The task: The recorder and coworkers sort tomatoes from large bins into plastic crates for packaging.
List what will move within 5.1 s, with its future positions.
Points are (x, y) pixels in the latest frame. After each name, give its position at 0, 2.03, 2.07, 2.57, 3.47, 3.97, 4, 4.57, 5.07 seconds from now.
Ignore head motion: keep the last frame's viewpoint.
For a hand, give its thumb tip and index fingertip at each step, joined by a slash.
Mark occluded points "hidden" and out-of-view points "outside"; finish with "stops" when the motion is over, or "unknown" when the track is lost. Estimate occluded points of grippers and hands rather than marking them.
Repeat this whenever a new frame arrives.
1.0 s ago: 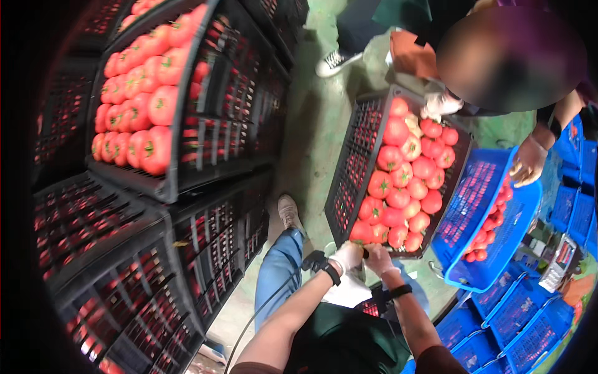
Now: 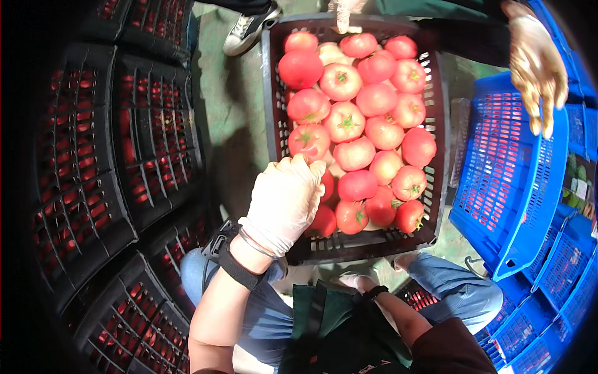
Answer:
red tomato: (381, 206) (540, 252) (536, 246) hidden hidden hidden hidden hidden hidden
red tomato: (408, 182) (408, 182) (408, 182) (412, 170) (511, 223) hidden hidden hidden hidden
red tomato: (357, 185) (357, 185) (357, 185) (375, 175) (475, 202) hidden hidden hidden hidden
red tomato: (323, 185) (323, 185) (323, 185) (336, 191) (335, 181) (393, 230) (393, 230) (450, 257) (536, 262)
red tomato: (320, 222) hidden hidden hidden (326, 208) (360, 257) (361, 257) (384, 223) (533, 220)
left hand: (316, 187)/(317, 167) (340, 209)/(333, 170) (342, 207)/(331, 167) (346, 198)/(320, 161) (340, 176)/(322, 151) (351, 188)/(393, 193) (351, 187)/(395, 196) (370, 194)/(381, 178) (361, 204)/(350, 188)
right hand: (337, 276)/(342, 280) (538, 238)/(540, 225) (531, 235)/(535, 226) (373, 215)/(399, 164) (524, 257)/(513, 217) (489, 226)/(507, 218) (473, 227)/(495, 212) (468, 232)/(433, 210) (537, 259)/(539, 218)

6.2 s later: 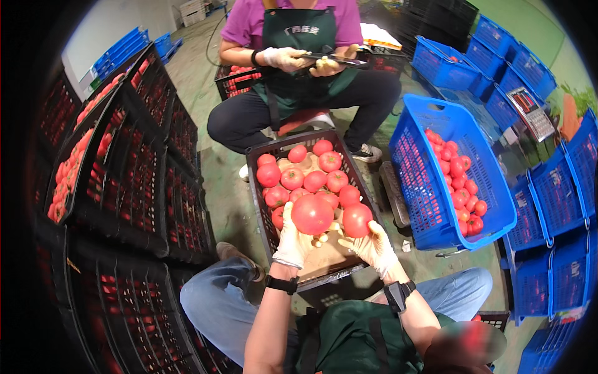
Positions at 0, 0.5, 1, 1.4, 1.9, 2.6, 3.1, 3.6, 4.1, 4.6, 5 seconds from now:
red tomato: (312, 214) (400, 211) hidden hidden hidden hidden hidden hidden hidden hidden hidden
red tomato: (357, 221) (430, 205) hidden hidden hidden hidden hidden hidden hidden hidden hidden
red tomato: (349, 195) (349, 195) (349, 195) (341, 198) (272, 184) (284, 190) (325, 195) (476, 172) hidden hidden hidden
red tomato: (312, 217) (312, 217) (312, 217) (312, 217) (312, 217) (448, 163) hidden hidden hidden hidden hidden
red tomato: (299, 195) (299, 195) (299, 195) (299, 195) (299, 195) (299, 195) (299, 195) (299, 195) (299, 195) (297, 195) (352, 199)
red tomato: (315, 180) (315, 180) (315, 180) (315, 180) (315, 180) (315, 180) (315, 180) (315, 180) (315, 180) (315, 180) (393, 189)
left hand: (287, 200)/(320, 205) (326, 224)/(327, 205) (249, 166)/(264, 162) (276, 167)/(287, 170) (257, 156)/(273, 157) (265, 163)/(290, 166) (300, 175)/(322, 180) (216, 153)/(236, 140) (217, 160)/(238, 147) (212, 162)/(233, 150) (231, 154)/(246, 142)
right hand: (369, 221)/(350, 213) (449, 206)/(418, 193) (381, 186)/(381, 170) (341, 204)/(344, 190) (317, 234)/(320, 204) (449, 169)/(447, 160) (330, 220)/(346, 172) (461, 162)/(457, 159) (286, 231)/(296, 195) (287, 227)/(297, 200) (416, 185)/(374, 179)

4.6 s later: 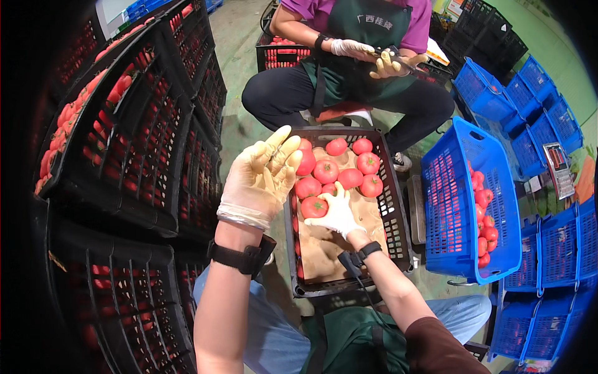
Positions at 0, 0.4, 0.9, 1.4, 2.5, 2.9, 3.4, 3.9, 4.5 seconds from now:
red tomato: (330, 192) (404, 215) hidden hidden hidden hidden hidden hidden hidden
red tomato: (350, 179) (435, 212) hidden hidden hidden hidden hidden hidden hidden
red tomato: (314, 208) (314, 208) (314, 208) (334, 201) hidden hidden hidden hidden hidden
red tomato: (307, 188) (307, 188) (307, 188) (322, 192) hidden hidden hidden hidden hidden
red tomato: (371, 185) (371, 185) (371, 185) (371, 185) (371, 185) (362, 165) (358, 192) (374, 222) hidden
red tomato: (368, 164) (368, 164) (368, 164) (368, 164) (368, 164) (367, 173) (365, 186) (363, 199) (512, 201)
left hand: (258, 139)/(284, 130) (282, 136)/(299, 124) (267, 141)/(286, 130) (265, 138)/(287, 130) (273, 148)/(288, 137) (282, 159)/(310, 155) (301, 158)/(325, 157) (285, 151)/(307, 146) (271, 149)/(290, 140)
right hand: (309, 222)/(324, 195) (455, 214)/(421, 198) (498, 195)/(490, 188) (323, 206)/(325, 181) (429, 166)/(429, 160) (353, 176)/(373, 148) (355, 206)/(360, 181) (385, 195)/(364, 196) (502, 190)/(492, 186)

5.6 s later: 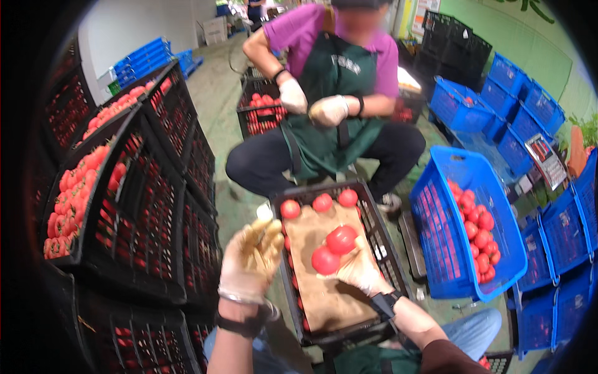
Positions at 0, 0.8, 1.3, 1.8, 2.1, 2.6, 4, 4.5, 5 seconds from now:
brown and white paper sheet: (327, 279) (327, 279) (327, 279) (327, 279) (327, 279) (327, 279) (442, 205) (351, 228) (247, 218)
red tomato: (291, 209) (291, 209) (291, 209) (288, 223) (309, 235) (473, 228) hidden hidden hidden
left hand: (249, 228)/(267, 215) (265, 223)/(283, 212) (250, 229)/(272, 217) (241, 236)/(261, 225) (248, 229)/(266, 218) (262, 222)/(279, 211) (256, 225)/(272, 211) (226, 229)/(240, 212) (216, 232)/(226, 216)
right hand: (361, 237)/(334, 236) (477, 199)/(461, 196) (294, 241)/(295, 218) (293, 232)/(287, 217) (303, 245)/(311, 229) (477, 223)/(456, 216) (484, 249)/(484, 227) (431, 271)/(421, 243) (265, 245)/(273, 217)

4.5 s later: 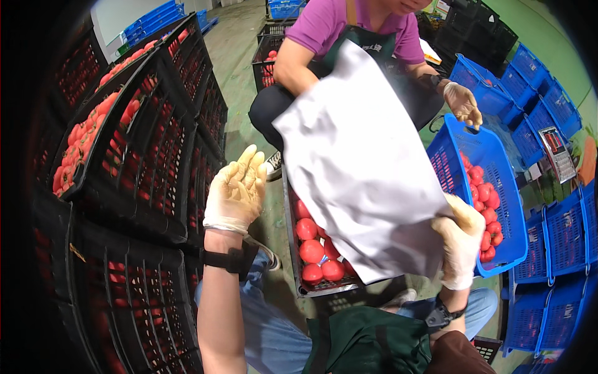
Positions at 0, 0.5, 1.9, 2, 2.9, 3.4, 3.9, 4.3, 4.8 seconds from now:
brown and white paper sheet: (360, 168) (254, 161) stops
red tomato: hidden hidden (296, 184) (296, 181) (453, 209) hidden hidden hidden hidden
red tomato: hidden hidden (329, 223) (334, 216) (424, 202) hidden hidden hidden hidden
red tomato: hidden hidden hidden hidden hidden hidden (366, 219) (329, 195) (317, 180)
left hand: (235, 164)/(251, 149) (224, 167)/(236, 154) (281, 167)/(294, 165) (285, 167)/(296, 164) (347, 200)/(357, 187) (327, 175)/(335, 168) (333, 184)/(335, 176) (333, 181)/(335, 174) (310, 171)/(321, 163)
right hand: (436, 223)/(428, 192) (272, 186)/(283, 159) (321, 232)/(327, 213) (330, 224)/(330, 212) (468, 208)/(448, 200) (355, 242)/(354, 219) (359, 209)/(357, 210) (353, 196)/(341, 199) (325, 262)/(324, 237)

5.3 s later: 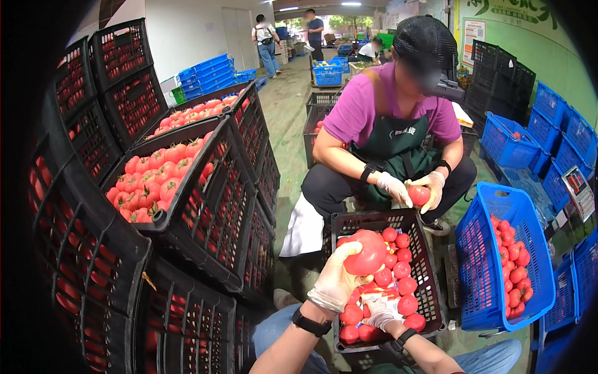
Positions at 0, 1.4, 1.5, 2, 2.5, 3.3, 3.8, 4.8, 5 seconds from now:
red tomato: (363, 252) (363, 256) (363, 255) (368, 256) (379, 265) (405, 283) (516, 242) hidden hidden
red tomato: (368, 309) (367, 310) (368, 310) (402, 286) (429, 267) (433, 285) (527, 260) hidden hidden
red tomato: hidden hidden hidden hidden hidden hidden (414, 285) (397, 284) (404, 283)
left hand: (356, 247)/(366, 239) (336, 236)/(354, 241) (337, 236)/(357, 240) (363, 243)/(371, 239) (365, 242)/(380, 243) (410, 291)/(402, 264) (384, 252)/(381, 238) (374, 260)/(374, 251) (383, 256)/(383, 247)
right hand: (362, 323)/(364, 301) (362, 323)/(362, 301) (362, 323)/(362, 301) (405, 286)/(398, 274) (453, 266)/(414, 257) (455, 283)/(420, 271) (537, 267)/(513, 245) (393, 279)/(401, 260) (400, 270)/(408, 263)

